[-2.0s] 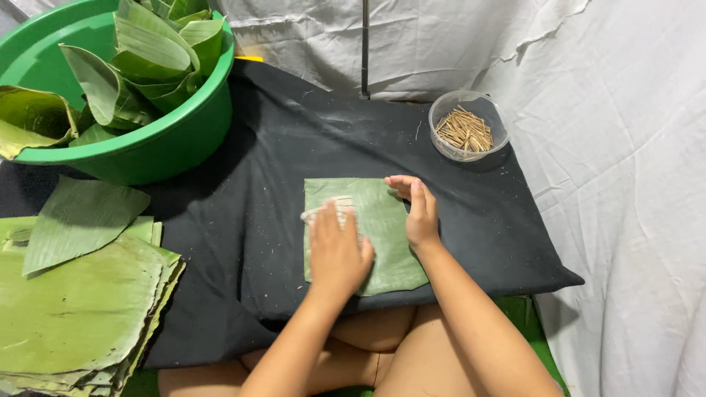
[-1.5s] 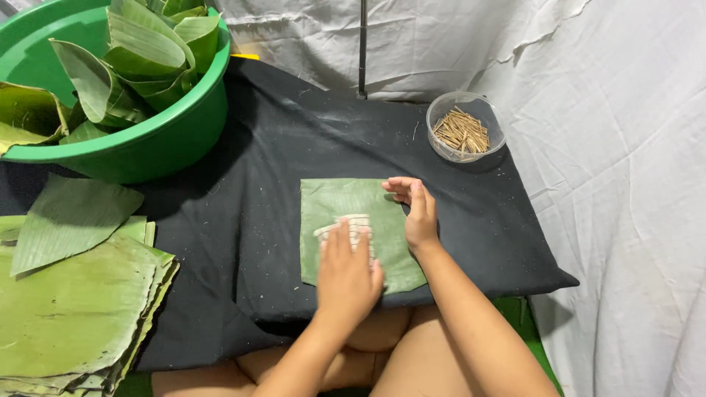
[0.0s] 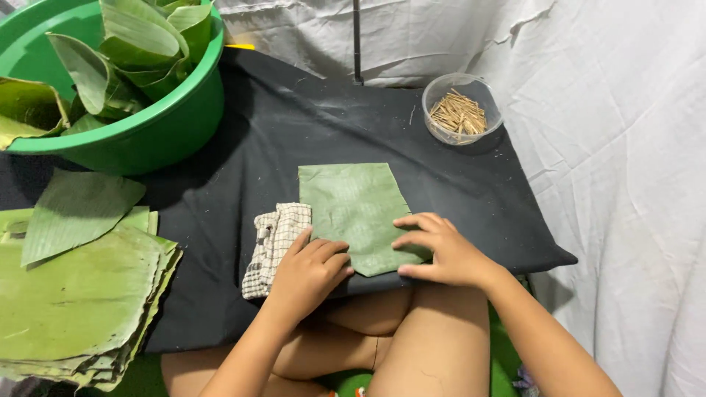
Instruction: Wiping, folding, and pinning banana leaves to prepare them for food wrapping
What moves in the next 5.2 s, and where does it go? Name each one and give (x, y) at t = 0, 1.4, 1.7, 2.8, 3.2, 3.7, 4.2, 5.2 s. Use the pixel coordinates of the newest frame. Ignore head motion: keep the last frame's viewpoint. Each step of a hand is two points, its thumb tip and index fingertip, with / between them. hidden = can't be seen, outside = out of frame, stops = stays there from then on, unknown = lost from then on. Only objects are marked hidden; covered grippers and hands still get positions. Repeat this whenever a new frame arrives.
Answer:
white checkered cloth: (276, 247) (276, 247) (276, 247) (375, 216) (359, 195) (300, 201) (315, 199) (301, 198)
left hand: (350, 270)/(345, 259) (367, 227)/(331, 191) (323, 210)/(312, 192) (394, 221)/(397, 187) (378, 188)/(371, 163) (319, 191)/(314, 169) (334, 188)/(327, 170) (316, 182)/(304, 168)
right hand: (401, 272)/(396, 247) (361, 217)/(356, 188) (370, 179)/(369, 169) (410, 158)/(404, 163) (406, 165)/(398, 160) (409, 163)/(417, 149) (409, 168)/(397, 168) (405, 172)/(395, 169)

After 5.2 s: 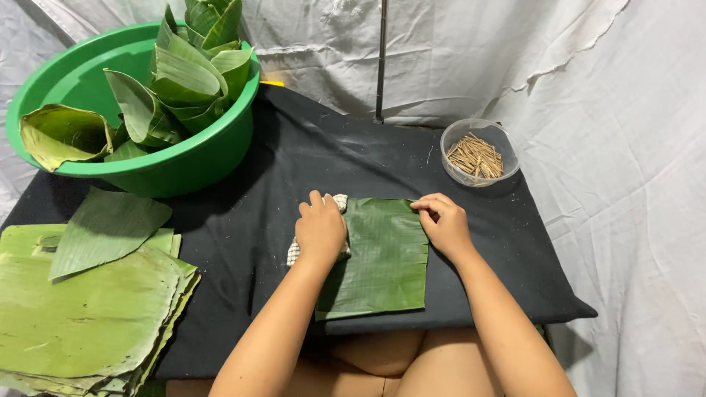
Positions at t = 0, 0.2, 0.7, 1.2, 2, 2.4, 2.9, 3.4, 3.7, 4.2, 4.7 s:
square banana leaf piece: (376, 258) (377, 259) (376, 259) (371, 257) (375, 257) (372, 256) (374, 256) (375, 255) (374, 256) (372, 256) (372, 244)
white checkered cloth: (320, 230) (329, 233) (335, 225) (385, 252) (321, 256) (380, 259) (337, 262) (349, 279) (325, 285) (313, 292) (383, 284)
left hand: (335, 215)/(324, 201) (341, 212)/(336, 199) (352, 210)/(351, 195) (409, 239)/(413, 220) (340, 238)/(336, 218) (399, 245)/(396, 224) (353, 248)/(347, 226) (367, 261)/(360, 239) (343, 264)/(336, 243) (331, 269)/(327, 249) (406, 263)/(395, 239)
right hand: (423, 210)/(413, 207) (423, 210)/(414, 206) (423, 212)/(414, 209) (425, 208)/(416, 202) (426, 212)/(413, 210) (423, 213)/(413, 209) (421, 213)/(415, 209) (420, 215)/(413, 212) (417, 236)/(410, 229) (399, 286)/(390, 265) (417, 299)/(410, 255)

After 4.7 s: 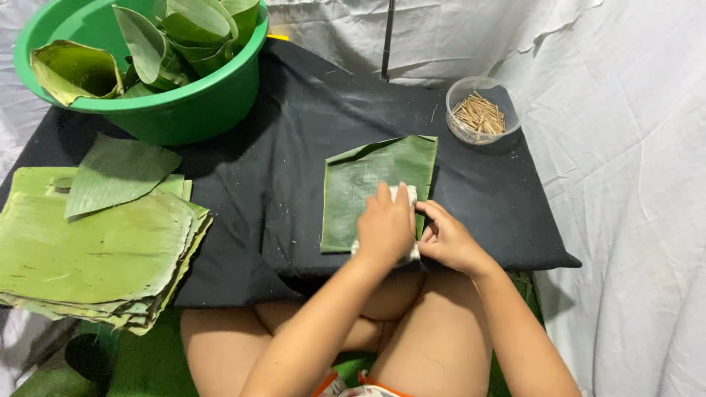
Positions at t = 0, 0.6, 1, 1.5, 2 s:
white checkered cloth: (388, 225) (310, 250) (382, 223) (322, 231) (380, 208)
left hand: (410, 209)/(400, 187) (329, 235)/(322, 213) (403, 206)/(396, 186) (336, 219)/(328, 195) (401, 194)/(395, 172)

